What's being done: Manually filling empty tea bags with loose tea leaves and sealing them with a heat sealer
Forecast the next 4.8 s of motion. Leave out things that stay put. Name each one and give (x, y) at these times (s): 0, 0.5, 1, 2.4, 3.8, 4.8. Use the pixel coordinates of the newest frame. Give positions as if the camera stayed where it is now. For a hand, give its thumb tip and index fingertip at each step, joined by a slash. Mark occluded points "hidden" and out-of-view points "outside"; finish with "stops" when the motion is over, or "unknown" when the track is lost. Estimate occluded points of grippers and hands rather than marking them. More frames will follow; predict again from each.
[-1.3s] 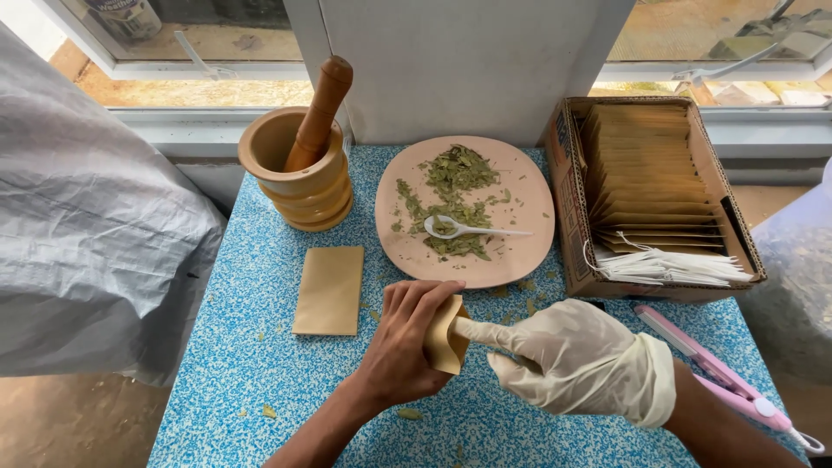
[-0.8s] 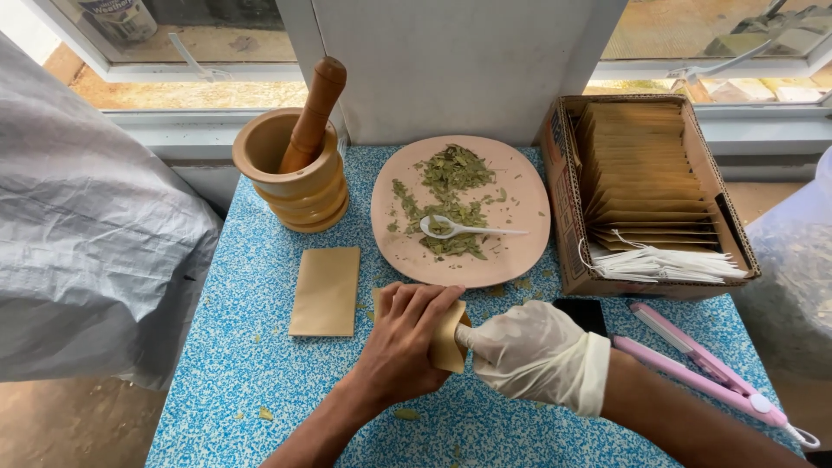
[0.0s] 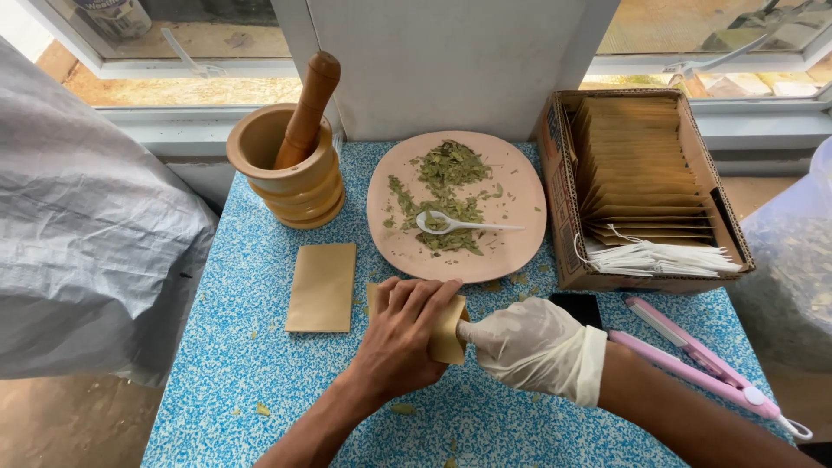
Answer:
brown kraft paper pouch: (435, 326) (443, 332) (420, 311) (458, 334) (453, 354) (454, 360)
left hand: (448, 343)/(456, 286) (455, 352)/(465, 293) (438, 312)/(438, 272) (458, 317)/(452, 303) (445, 309)/(439, 319) (448, 306)/(445, 313)
right hand: (483, 340)/(477, 338) (478, 346)/(487, 346) (500, 342)/(503, 328) (438, 329)/(445, 311) (457, 316)/(460, 306) (461, 319)/(457, 311)

